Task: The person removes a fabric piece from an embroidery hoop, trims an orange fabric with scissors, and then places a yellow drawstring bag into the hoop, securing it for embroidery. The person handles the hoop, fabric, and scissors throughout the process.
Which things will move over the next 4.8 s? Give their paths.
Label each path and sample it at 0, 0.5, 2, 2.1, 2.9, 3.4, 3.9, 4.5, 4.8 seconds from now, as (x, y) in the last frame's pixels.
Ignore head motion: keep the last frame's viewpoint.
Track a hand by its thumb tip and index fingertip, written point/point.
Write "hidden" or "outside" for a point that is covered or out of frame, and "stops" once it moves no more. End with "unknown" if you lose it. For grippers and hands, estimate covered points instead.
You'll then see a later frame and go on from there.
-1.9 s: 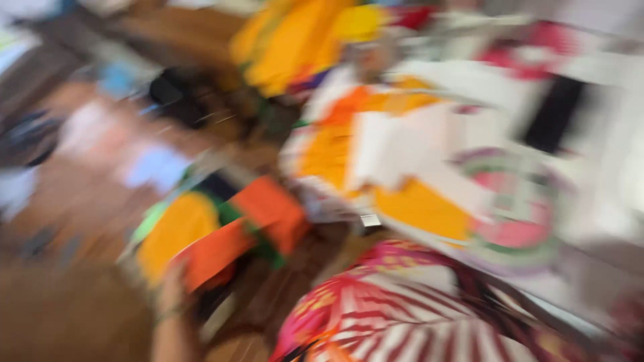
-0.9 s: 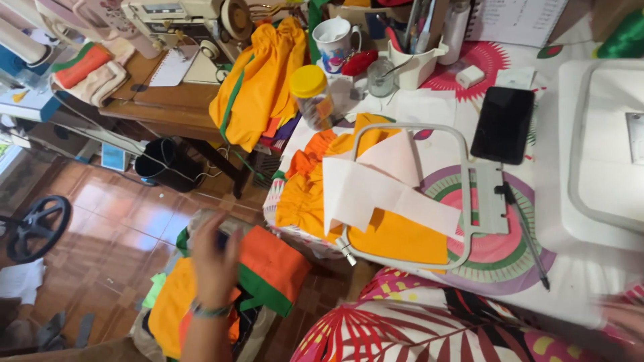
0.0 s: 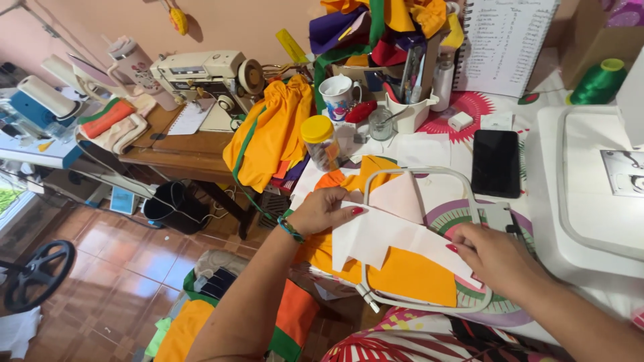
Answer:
yellow gathered fabric bag with green drawstring: (392, 269) (379, 261) (207, 337) (191, 319) stops
long white stabilizer sheet: (387, 233) (387, 226) (386, 215) (386, 211) (407, 217) (403, 232) (370, 238) (388, 202) (392, 202)
outer embroidery hoop with screw: (423, 239) (423, 239) (423, 239) (423, 239) (426, 258) (431, 263) (432, 261) (429, 256) (428, 244)
small white stabilizer scrap: (397, 196) (397, 196) (397, 196) (397, 196) (326, 187) (327, 172) hidden hidden hidden
left hand: (359, 212)/(359, 205) (334, 209)/(318, 202) (209, 308)/(201, 311) (227, 264)/(215, 251) (321, 201)/(327, 184) (334, 168)/(331, 167) (273, 216)/(275, 191) (396, 243)/(384, 204) (387, 231)/(385, 200)
right hand: (458, 250)/(457, 248) (464, 247)/(467, 235) (468, 244)/(455, 237) (467, 242)/(457, 236) (498, 264)/(491, 250) (492, 271)/(479, 259) (489, 249)/(467, 234) (483, 213)/(477, 195) (459, 263)/(473, 226)

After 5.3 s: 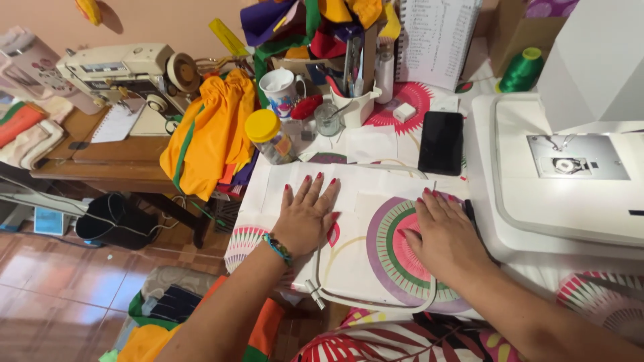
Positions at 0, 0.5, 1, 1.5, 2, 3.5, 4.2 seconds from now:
long white stabilizer sheet: (342, 186) (342, 206) stops
black smartphone: (441, 143) (446, 137) (441, 128) (439, 128) (432, 113) stops
clear jar with yellow lid: (270, 137) (270, 137) (270, 137) (270, 137) (270, 137) (262, 138) (250, 183)
left hand: (338, 213)/(337, 181) (462, 176)/(452, 127) (451, 128)/(433, 119) (435, 149)/(444, 130) (358, 173)/(361, 157) (284, 144)/(250, 129) (278, 192)/(236, 172)

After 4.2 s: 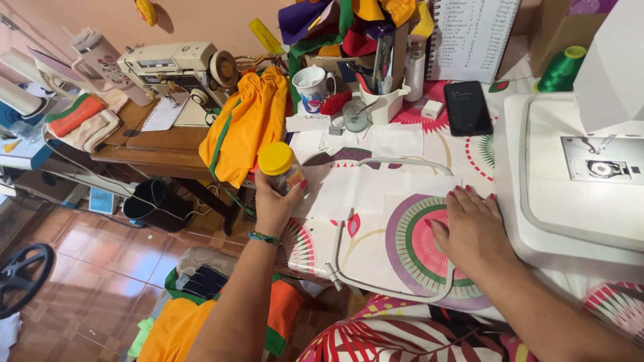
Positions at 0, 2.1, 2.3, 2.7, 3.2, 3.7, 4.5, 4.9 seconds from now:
yellow gathered fabric bag with green drawstring: (176, 330) (166, 355) (170, 354) outside outside outside outside (354, 359)
clear jar with yellow lid: (281, 169) (288, 152) stops
left hand: (306, 179)/(268, 158) outside outside outside outside outside/(346, 254) (316, 318)/(319, 298) (325, 252)/(309, 224)

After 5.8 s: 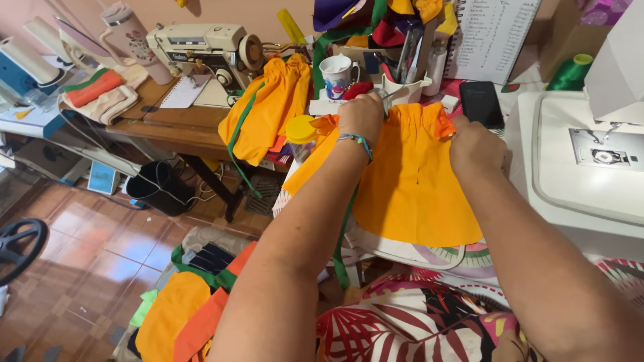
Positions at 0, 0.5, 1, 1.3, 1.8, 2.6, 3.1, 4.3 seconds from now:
left hand: (371, 108)/(369, 105) (374, 116)/(372, 108) (374, 116)/(379, 98) (377, 125)/(387, 97) (403, 163)/(411, 147) (409, 141)/(415, 138) (402, 149)/(414, 143) (386, 138)/(381, 136)
right hand: (464, 135)/(460, 129) (463, 138)/(457, 135) (462, 137)/(456, 133) (464, 138)/(463, 134) (437, 171)/(432, 150) (436, 138)/(447, 113) (445, 140)/(450, 131) (456, 151)/(460, 141)

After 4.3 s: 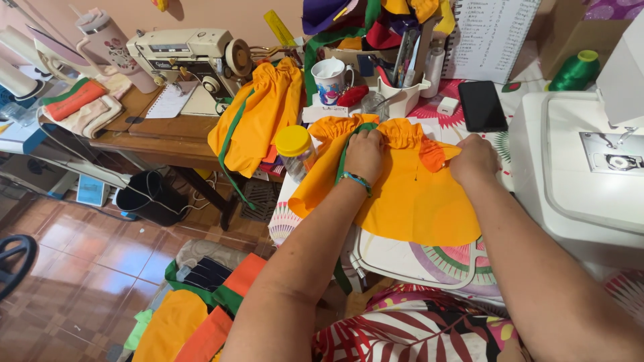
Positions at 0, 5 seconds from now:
inner embroidery hoop: (594, 163) (443, 252)
left hand: (383, 147)/(377, 145) (381, 160)/(388, 140)
right hand: (457, 158)/(461, 147) (488, 320)/(478, 314)

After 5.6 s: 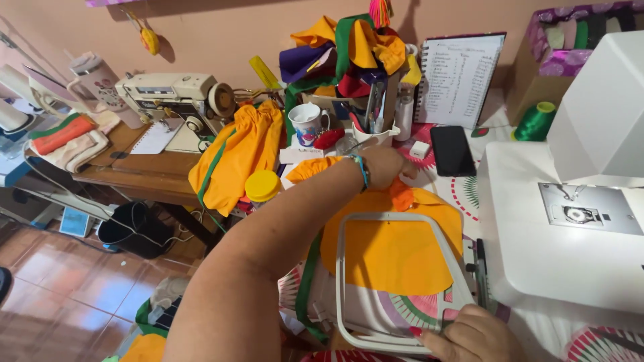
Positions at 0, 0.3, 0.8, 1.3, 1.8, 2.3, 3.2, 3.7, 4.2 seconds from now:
yellow gathered fabric bag with green drawstring: (387, 236) (381, 238) (384, 232) (374, 226) stops
inner embroidery hoop: (401, 284) (394, 270) (391, 265) (381, 265) (389, 259) (387, 259) stops
left hand: (389, 175)/(412, 179) (399, 184)/(409, 186) (399, 184)/(412, 176) (353, 223)/(350, 202) (354, 224)/(353, 200) (352, 220)/(353, 199) stops
right hand: (434, 343)/(423, 333) (424, 329)/(408, 319) (406, 338)/(397, 316) (423, 272)/(420, 247) (440, 262)/(438, 236) stops

